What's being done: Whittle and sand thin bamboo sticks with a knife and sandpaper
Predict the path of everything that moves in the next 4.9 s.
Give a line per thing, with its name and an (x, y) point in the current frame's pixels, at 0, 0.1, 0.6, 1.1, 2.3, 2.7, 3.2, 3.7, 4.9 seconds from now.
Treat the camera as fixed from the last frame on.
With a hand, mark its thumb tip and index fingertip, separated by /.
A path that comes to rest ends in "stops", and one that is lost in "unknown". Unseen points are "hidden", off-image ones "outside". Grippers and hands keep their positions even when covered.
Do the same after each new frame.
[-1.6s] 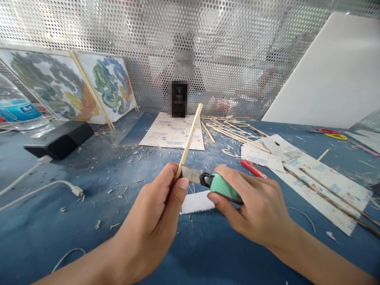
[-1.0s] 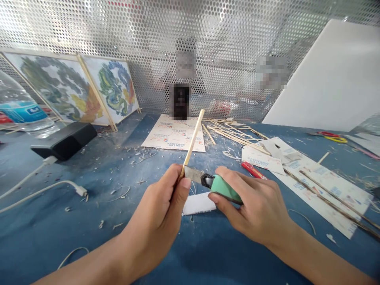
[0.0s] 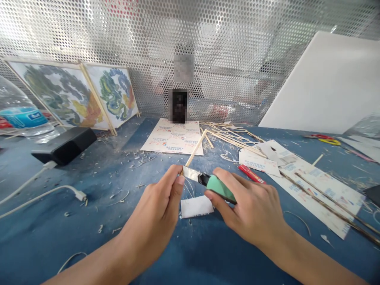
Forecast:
thin bamboo stick: (193, 155) (193, 155) (198, 163) (200, 166) (204, 168) (204, 167) (203, 166) (200, 167) (204, 168)
mint green utility knife: (217, 187) (218, 186) (218, 192) (218, 190) (219, 196) (220, 195) (220, 191) (218, 196) (221, 195)
left hand: (186, 177)/(186, 190) (185, 177)/(187, 188) (191, 184)/(191, 202) (194, 190)/(191, 210) (194, 200)/(192, 227) (194, 196)/(197, 216) (195, 188)/(186, 212) (198, 195)/(199, 209) (200, 193)/(182, 228)
right hand: (208, 193)/(213, 173) (209, 189)/(214, 172) (210, 199)/(210, 177) (208, 198)/(209, 177) (211, 204)/(210, 180) (210, 204)/(211, 179) (211, 198)/(215, 174) (208, 205)/(210, 178) (211, 203)/(213, 176)

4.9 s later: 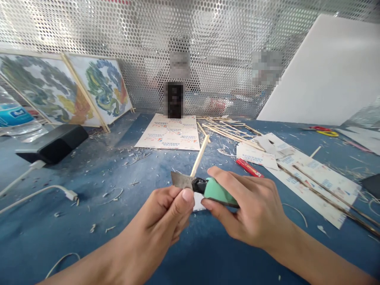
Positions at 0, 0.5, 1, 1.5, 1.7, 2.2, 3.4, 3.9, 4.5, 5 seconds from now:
left hand: (192, 190)/(175, 226) (187, 201)/(180, 233) (189, 200)/(192, 215) (190, 199)/(187, 222) (186, 205)/(190, 215) (190, 191)/(187, 218) (185, 181)/(182, 201) (189, 183)/(187, 201) (188, 186)/(187, 204) (188, 183)/(182, 203)
right hand: (205, 200)/(208, 171) (204, 209)/(203, 176) (204, 207)/(202, 177) (203, 205)/(203, 176) (202, 201)/(205, 173) (204, 198)/(207, 170) (205, 191)/(212, 167) (205, 196)/(209, 169) stops

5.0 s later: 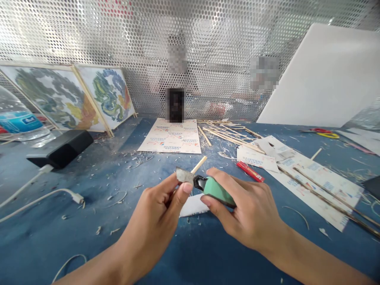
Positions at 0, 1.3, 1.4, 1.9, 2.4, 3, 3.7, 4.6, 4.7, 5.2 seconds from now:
thin bamboo stick: (195, 169) (194, 167) (194, 167) (191, 164) (191, 170) (193, 166) (193, 166) (177, 177) (176, 177) (192, 168)
left hand: (190, 185)/(184, 205) (189, 181)/(176, 206) (189, 181)/(172, 207) (189, 184)/(187, 199) (187, 189)/(191, 204) (185, 182)/(176, 205) (186, 181)/(177, 204) (187, 174)/(166, 200) (187, 175)/(167, 197) (190, 184)/(188, 202)
right hand: (204, 197)/(207, 173) (204, 195)/(205, 173) (203, 195)/(206, 172) (207, 195)/(207, 171) (203, 197)/(206, 173) (204, 195)/(208, 171) (204, 194)/(207, 171) (205, 188)/(207, 169) (207, 187)/(209, 168) (202, 196)/(204, 173)

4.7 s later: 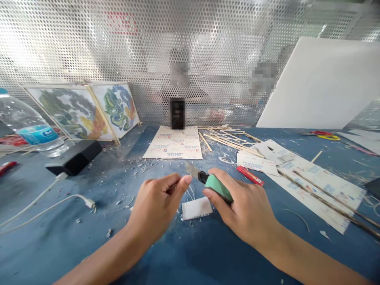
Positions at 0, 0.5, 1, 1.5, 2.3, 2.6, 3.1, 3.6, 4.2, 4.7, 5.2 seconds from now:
thin bamboo stick: (179, 181) (193, 173) (192, 171) (195, 172) (182, 184) (187, 175) (190, 176) (180, 185) (188, 177) (210, 200) (199, 173)
mint green utility knife: (216, 186) (213, 193) (213, 191) (214, 189) (213, 188) (220, 178) (214, 195) (213, 190) (232, 176) (245, 175) (216, 193)
left hand: (189, 179)/(172, 200) (192, 187)/(190, 204) (189, 187)/(187, 205) (191, 186)/(185, 204) (190, 181)/(173, 202) (187, 178)/(186, 191) (190, 192)/(192, 209) (189, 183)/(172, 204) (187, 183)/(195, 196) (207, 214)/(212, 218) (195, 193)/(197, 210)
right hand: (207, 190)/(209, 172) (203, 199)/(205, 177) (204, 198)/(204, 178) (205, 196)/(207, 175) (205, 192)/(208, 173) (213, 180)/(214, 167) (205, 203)/(202, 180) (206, 194)/(206, 175) (214, 182)/(215, 175) (226, 173)/(228, 179) (210, 200)/(211, 193)

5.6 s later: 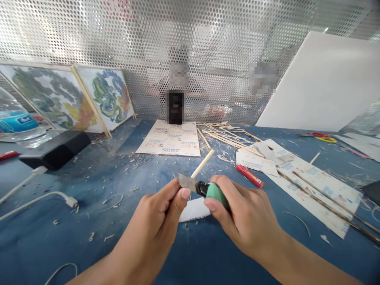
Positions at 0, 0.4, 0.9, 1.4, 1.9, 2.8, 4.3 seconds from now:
thin bamboo stick: (198, 170) (197, 166) (189, 168) (193, 175) (192, 174) (197, 176) (197, 173)
left hand: (190, 191)/(181, 214) (189, 188)/(188, 199) (185, 204)/(184, 187) (194, 198)/(196, 212) (192, 192)/(188, 215) (195, 195)/(186, 223) (192, 187)/(187, 203)
right hand: (208, 200)/(212, 191) (209, 190)/(215, 183) (209, 197)/(207, 189) (204, 204)/(205, 193) (201, 201)/(208, 192) (202, 201)/(208, 190) (205, 197)/(209, 187)

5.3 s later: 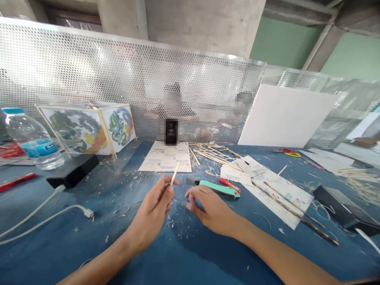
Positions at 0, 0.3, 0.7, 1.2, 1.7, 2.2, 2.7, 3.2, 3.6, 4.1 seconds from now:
thin bamboo stick: (173, 180) (169, 182) (185, 188) (187, 202) (188, 201) (191, 196) (187, 193) (189, 200) (191, 199) (193, 197)
small white sandpaper piece: (190, 204) (191, 195) (193, 182) (192, 194) (193, 192) (200, 183) (197, 180) (195, 193) (197, 191) (202, 179)
left hand: (174, 184)/(177, 185) (174, 181)/(176, 184) (190, 191)/(189, 202) (191, 201)/(191, 221) (191, 203)/(192, 220) (189, 203)/(190, 220) (187, 193)/(192, 205) (189, 199)/(192, 216) (191, 200)/(195, 215) (188, 202)/(194, 219)
right hand: (189, 205)/(191, 206) (198, 179)/(196, 180) (192, 177)/(193, 185) (192, 189)/(200, 203) (194, 186)/(201, 203) (197, 182)/(203, 199) (197, 183)/(193, 175) (193, 187)/(200, 202) (192, 188)/(202, 203) (198, 178)/(206, 196)

